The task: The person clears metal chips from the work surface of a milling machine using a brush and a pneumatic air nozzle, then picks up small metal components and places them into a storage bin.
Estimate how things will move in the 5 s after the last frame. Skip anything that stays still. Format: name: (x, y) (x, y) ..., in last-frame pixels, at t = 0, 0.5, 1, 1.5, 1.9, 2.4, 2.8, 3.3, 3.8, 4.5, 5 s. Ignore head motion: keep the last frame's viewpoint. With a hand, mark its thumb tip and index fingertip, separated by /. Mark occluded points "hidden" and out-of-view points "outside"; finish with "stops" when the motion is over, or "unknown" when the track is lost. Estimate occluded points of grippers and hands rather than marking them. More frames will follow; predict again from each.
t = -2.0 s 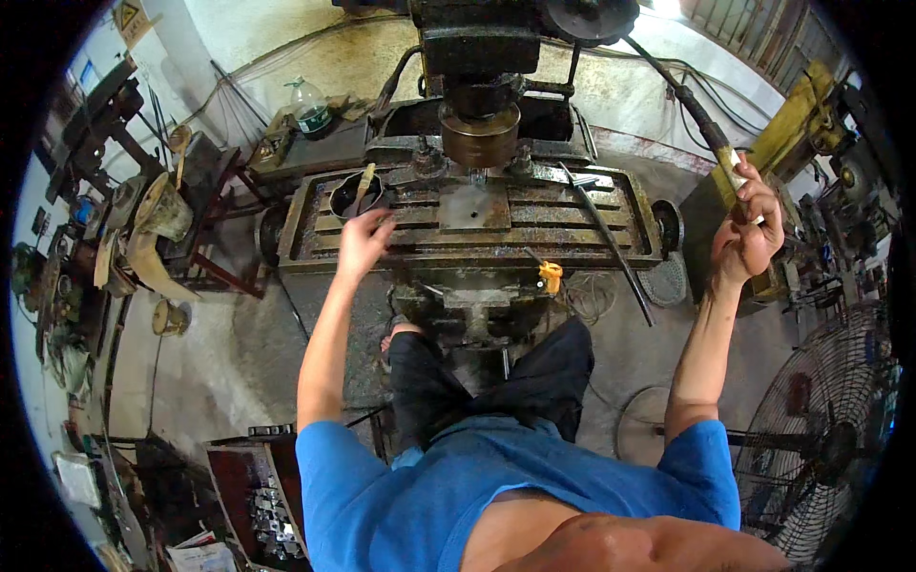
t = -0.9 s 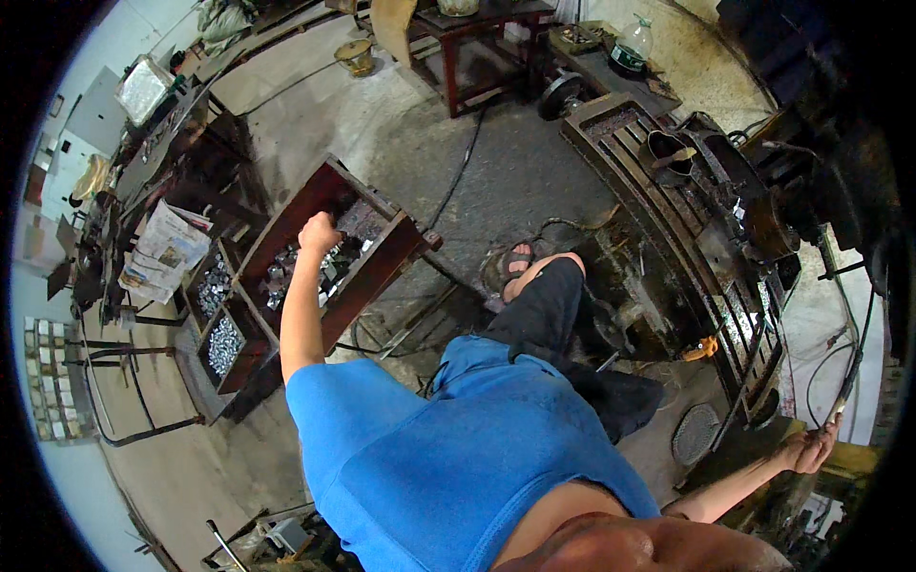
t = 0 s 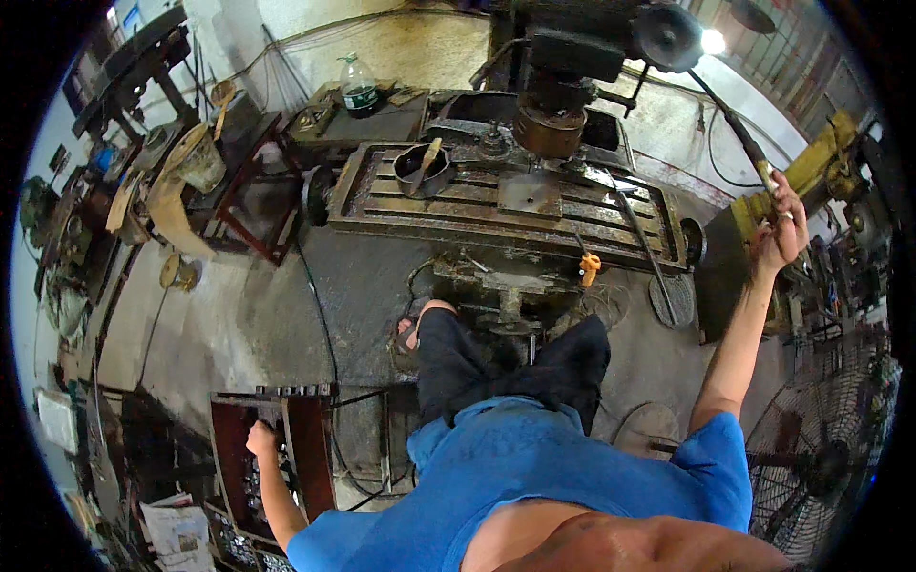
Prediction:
orange air blow gun: (590, 267) (590, 267) (590, 267) (607, 250) (557, 206) (374, 354) (378, 349) (446, 308) (544, 213) (636, 222) (588, 269)
long feed lever with pale grip: (750, 146) (772, 105) (783, 80) stops
small metal block: (264, 431) (255, 428) (245, 424) (214, 428) (211, 396) (289, 336) (317, 327) (314, 340) (359, 302) (519, 182) (517, 187)
left hand: (269, 433)/(263, 429) (274, 433)/(259, 429) (237, 426)/(238, 422) (205, 431)/(208, 419) (196, 401)/(202, 386) (277, 342)/(286, 334) (303, 322)/(310, 321) (320, 338)/(317, 335) (347, 302)/(351, 300) (521, 191)/(513, 180) (516, 193)/(515, 184)
right hand: (784, 214)/(778, 204) (830, 147)/(818, 133) (623, 288)/(619, 283) (599, 277)/(595, 259) (567, 230)/(573, 225) (411, 374)/(413, 356) (412, 368)/(414, 352) (477, 339)/(481, 323) (550, 235)/(555, 237) (630, 250)/(626, 247) (597, 291)/(596, 281)

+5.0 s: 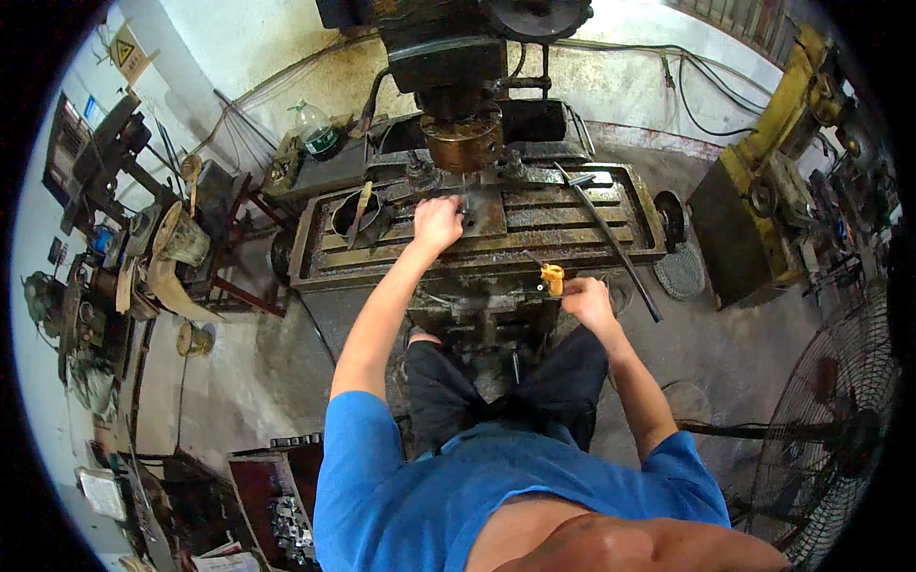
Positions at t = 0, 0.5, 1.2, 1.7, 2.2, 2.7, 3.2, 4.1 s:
long feed lever with pale grip: outside outside (687, 17) (671, 73) (676, 78) (682, 81) (681, 91) (684, 99)
small wooden-handled brush: (359, 212) (359, 212) (359, 212) (359, 212) (359, 212) (359, 212) (361, 210) (445, 196)
small metal block: (461, 209) (471, 190) (466, 187) (466, 187) (465, 185) (453, 185) hidden hidden
left hand: (461, 216)/(459, 206) (473, 194)/(459, 191) (472, 194)/(460, 186) (473, 193)/(459, 188) (473, 192)/(462, 186) (457, 192)/(445, 177) (364, 237)/(352, 220) (442, 198)/(441, 190)
right hand: (568, 299)/(568, 287) (652, 251)/(643, 219) (822, 95)/(794, 44) (758, 169)/(763, 165) (754, 172)/(761, 165) (752, 171)/(760, 162) (744, 179)/(747, 169) (739, 190)/(744, 184)

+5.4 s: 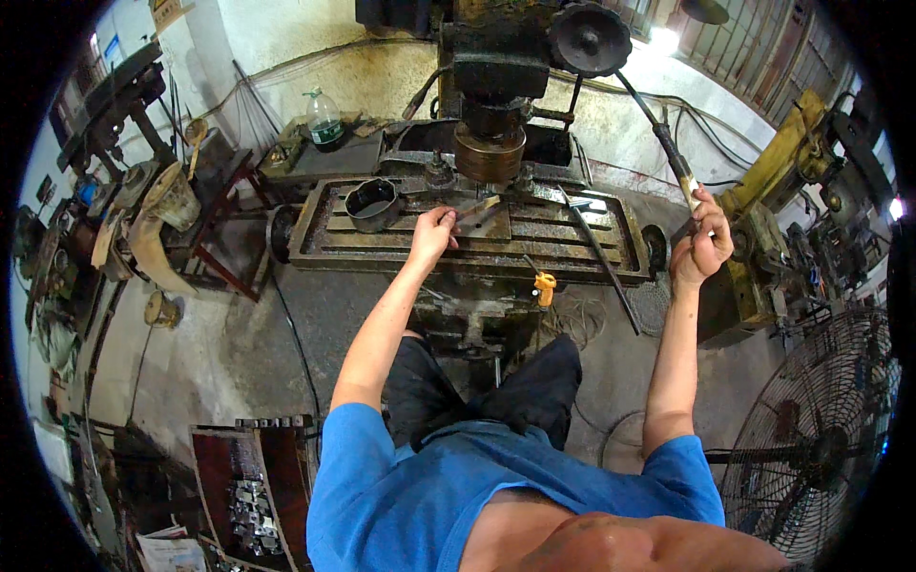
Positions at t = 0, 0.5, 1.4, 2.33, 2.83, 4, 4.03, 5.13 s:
orange air blow gun: (545, 287) (545, 287) (545, 287) (545, 287) (592, 265) (456, 335) (447, 342) (440, 365)
long feed lever with pale grip: (674, 157) (685, 145) (721, 54) (712, 37) (712, 37) hidden hidden hidden
small wooden-handled brush: (477, 209) (477, 203) (465, 197) (370, 193) stops
left hand: (453, 213)/(458, 211) (454, 212)/(459, 209) (447, 204)/(448, 201) (363, 222)/(360, 211) (246, 304)/(241, 300) (313, 332)/(314, 324) (322, 328)/(325, 320) (266, 494)/(257, 499)
right hand: (700, 232)/(700, 231) (717, 213)/(719, 216) (786, 58)/(775, 49) (547, 308)/(547, 302) (569, 296)/(568, 267) (483, 353)/(483, 340) (476, 358)/(477, 345) (463, 381)/(461, 363)

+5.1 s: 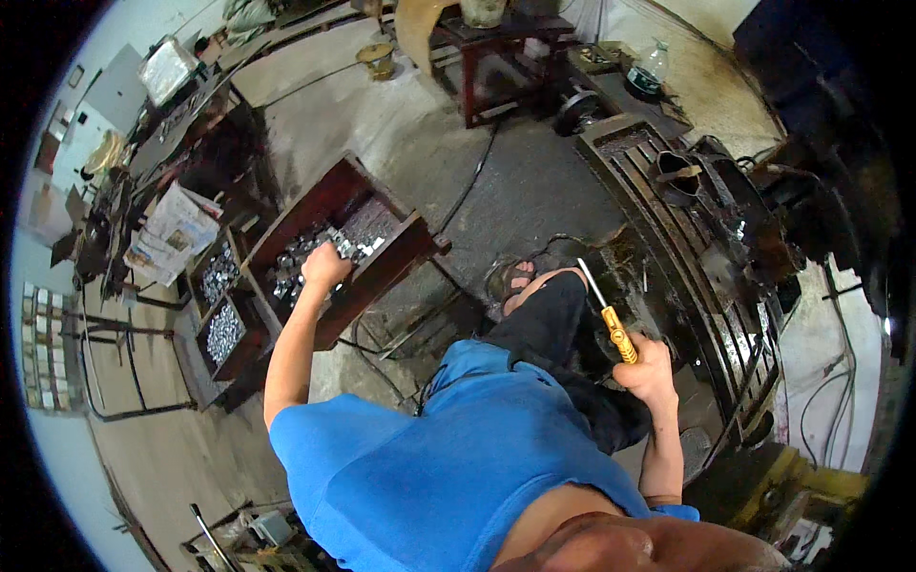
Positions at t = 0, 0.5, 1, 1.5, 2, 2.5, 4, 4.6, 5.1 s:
orange air blow gun: (618, 335) (610, 338) (566, 314) (576, 276) (578, 273) (659, 316) (731, 360) (693, 366) (699, 367)
small metal block: hidden hidden (410, 193) (524, 193) (537, 205) (648, 232) (721, 261) (726, 255) (728, 256)
left hand: (346, 261)/(331, 256) (343, 259)/(331, 252) (402, 187)/(407, 177) (515, 195)/(523, 185) (546, 194)/(539, 204) (654, 220)/(650, 227) (717, 264)/(722, 256) (722, 261)/(724, 247) (725, 265)/(729, 249)
right hand: (622, 364)/(631, 351) (618, 368)/(626, 352) (583, 347)/(588, 329) (583, 307)/(587, 295) (592, 314)/(596, 307) (657, 358)/(660, 351) (717, 374)/(715, 372) (686, 388)/(688, 383) unknown

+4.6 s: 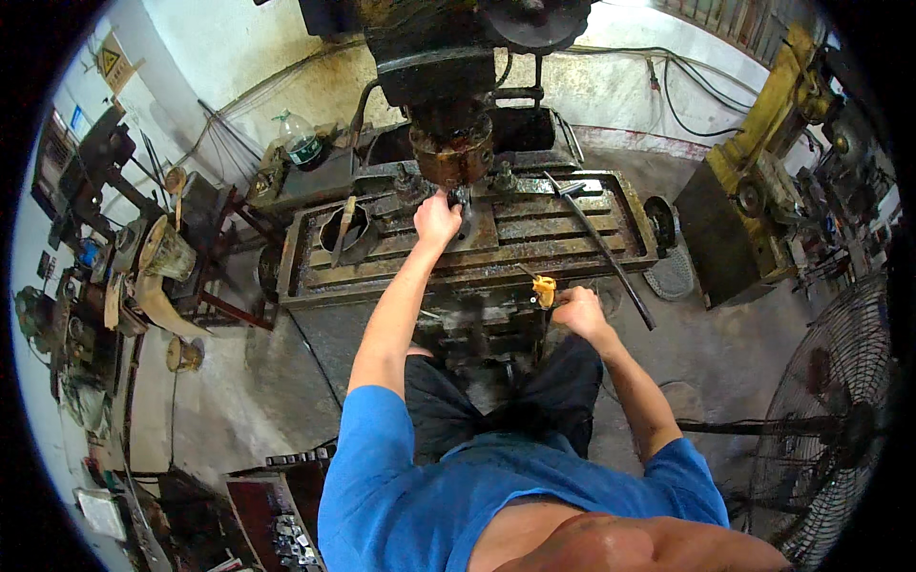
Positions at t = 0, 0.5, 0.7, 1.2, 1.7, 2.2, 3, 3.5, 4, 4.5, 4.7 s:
long feed lever with pale grip: hidden outside (680, 65) (680, 84) (683, 100) (687, 117) (682, 128) (682, 138) (660, 142) (660, 116) (673, 131)
small metal block: hidden hidden hidden hidden hidden hidden hidden hidden (284, 521) (288, 512) (241, 494)
left hand: (457, 208)/(445, 197) (464, 204)/(453, 190) (461, 205)/(449, 196) (460, 202)/(450, 195) (462, 205)/(447, 200) (393, 224)/(382, 205) (301, 302)/(284, 289) (244, 494)/(238, 496) (293, 518)/(282, 521) (298, 510)/(290, 509) (239, 499)/(239, 494)

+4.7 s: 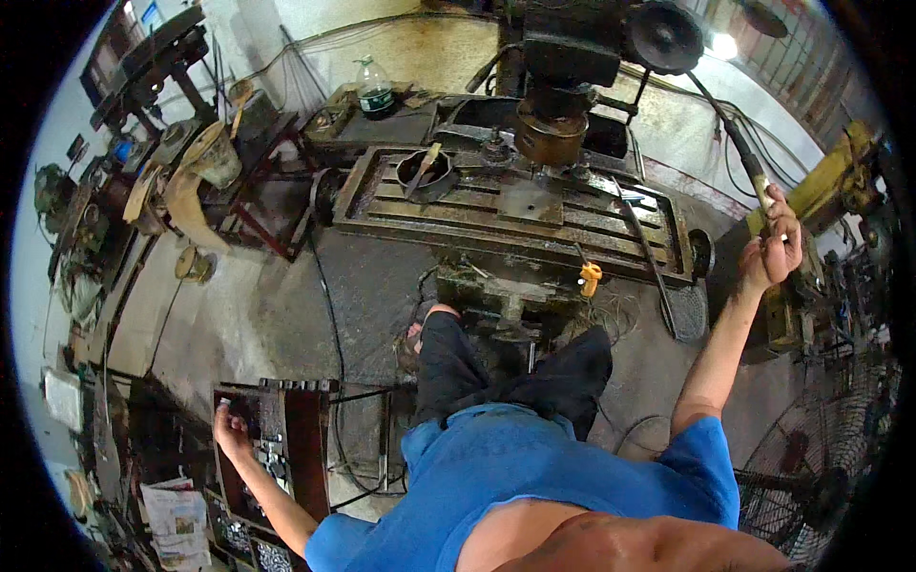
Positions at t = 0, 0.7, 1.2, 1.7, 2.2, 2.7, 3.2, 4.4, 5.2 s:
orange air blow gun: (590, 277) (590, 277) (590, 277) (623, 258) (563, 202) (543, 262) (509, 314) (591, 283) (589, 281)
long feed lever with pale grip: (749, 159) (781, 94) (786, 76) (786, 76) (786, 76) (786, 76) (786, 76) (786, 76) (785, 66)
small metal block: (226, 405) (355, 233) (309, 265) (307, 303) (315, 283) (387, 268) (426, 277) (523, 197) (531, 176)
left hand: (223, 409)/(224, 405) (348, 235)/(352, 229) (298, 261)/(304, 259) (306, 296)/(303, 294) (304, 279)/(304, 279) (378, 261)/(383, 264) (426, 262)/(427, 266) (517, 203)/(519, 191) (533, 182)/(524, 170)
right hand: (775, 225)/(773, 231) (849, 134)/(838, 129) (592, 304)/(594, 295) (609, 293)/(599, 260) (571, 223)/(578, 222) (562, 291)/(567, 284) (541, 344)/(543, 329) (592, 290)/(597, 286) unknown

